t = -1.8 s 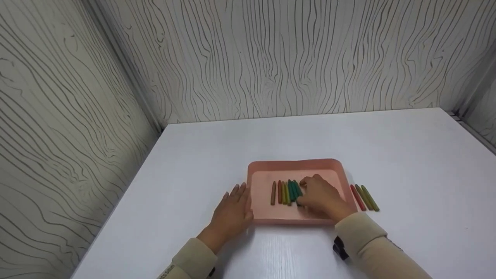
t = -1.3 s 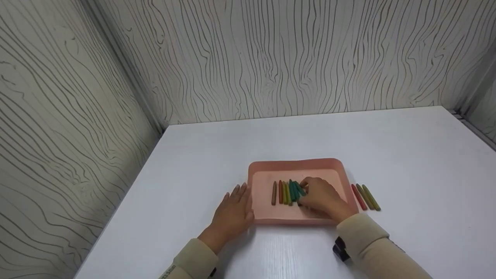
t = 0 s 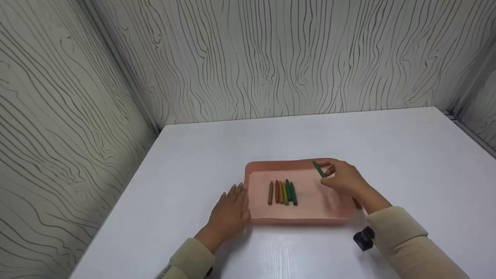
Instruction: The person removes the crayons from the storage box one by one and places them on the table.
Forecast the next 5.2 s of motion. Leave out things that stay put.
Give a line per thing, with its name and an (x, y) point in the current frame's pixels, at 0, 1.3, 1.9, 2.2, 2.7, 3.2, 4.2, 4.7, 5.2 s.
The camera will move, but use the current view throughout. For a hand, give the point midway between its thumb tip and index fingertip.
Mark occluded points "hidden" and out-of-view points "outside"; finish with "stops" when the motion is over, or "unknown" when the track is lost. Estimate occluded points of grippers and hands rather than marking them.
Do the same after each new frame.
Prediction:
green crayon: (319, 169) (367, 182) (370, 191) (369, 192) (372, 195) stops
right hand: (325, 178) (375, 193) (378, 201) (377, 202) (380, 199) (383, 185) (360, 162) (330, 162) (309, 173)

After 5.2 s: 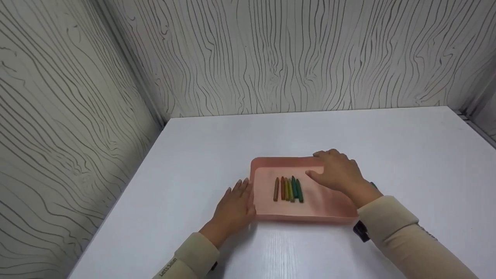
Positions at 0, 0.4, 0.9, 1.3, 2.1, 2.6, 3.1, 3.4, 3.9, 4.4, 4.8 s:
teal green crayon: (300, 191) (300, 191) (300, 191) (299, 189) (302, 186) (306, 179) (333, 165) (353, 166) (377, 177) (385, 190) (384, 194)
right hand: (316, 170) (308, 180) (304, 193) (303, 197) (309, 197) (314, 189) (343, 175) (362, 177) (384, 188) (396, 201) (394, 205)

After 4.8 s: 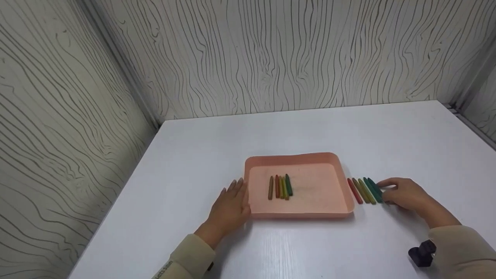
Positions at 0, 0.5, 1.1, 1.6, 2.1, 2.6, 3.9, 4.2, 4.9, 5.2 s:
right hand: (387, 199) (387, 197) (391, 180) (390, 164) (363, 157) (330, 164) (299, 186) (298, 189) (298, 198) (297, 194)

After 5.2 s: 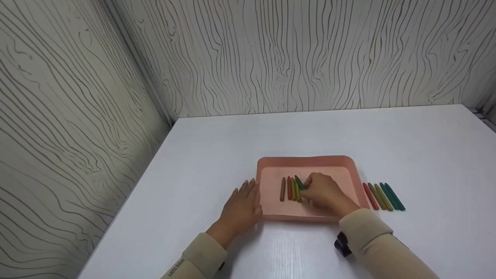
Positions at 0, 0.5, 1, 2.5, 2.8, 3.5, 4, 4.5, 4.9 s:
dark green crayon: (300, 184) (306, 174) (335, 162) (399, 193) stops
right hand: (310, 197) (315, 188) (346, 175) (411, 206) (411, 206) (415, 192) (410, 178) (382, 163) (357, 164)

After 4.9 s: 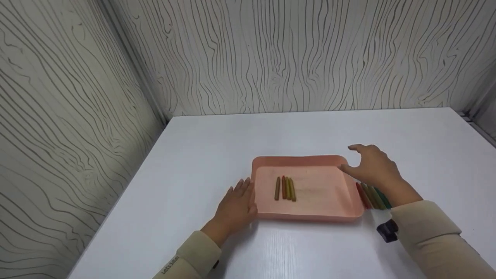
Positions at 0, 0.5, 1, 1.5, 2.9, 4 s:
yellow-green crayon: (292, 190) (292, 190) (292, 190) (292, 190) (293, 182) (346, 160)
right hand: (351, 163) (325, 172) (309, 183) (303, 190) (300, 192) (355, 172)

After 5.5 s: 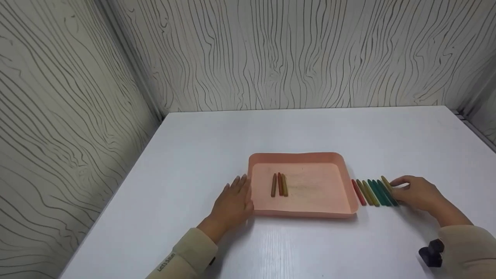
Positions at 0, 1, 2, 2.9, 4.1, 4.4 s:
right hand: (395, 196) (401, 192) (379, 162) (322, 164) (292, 186) (292, 189)

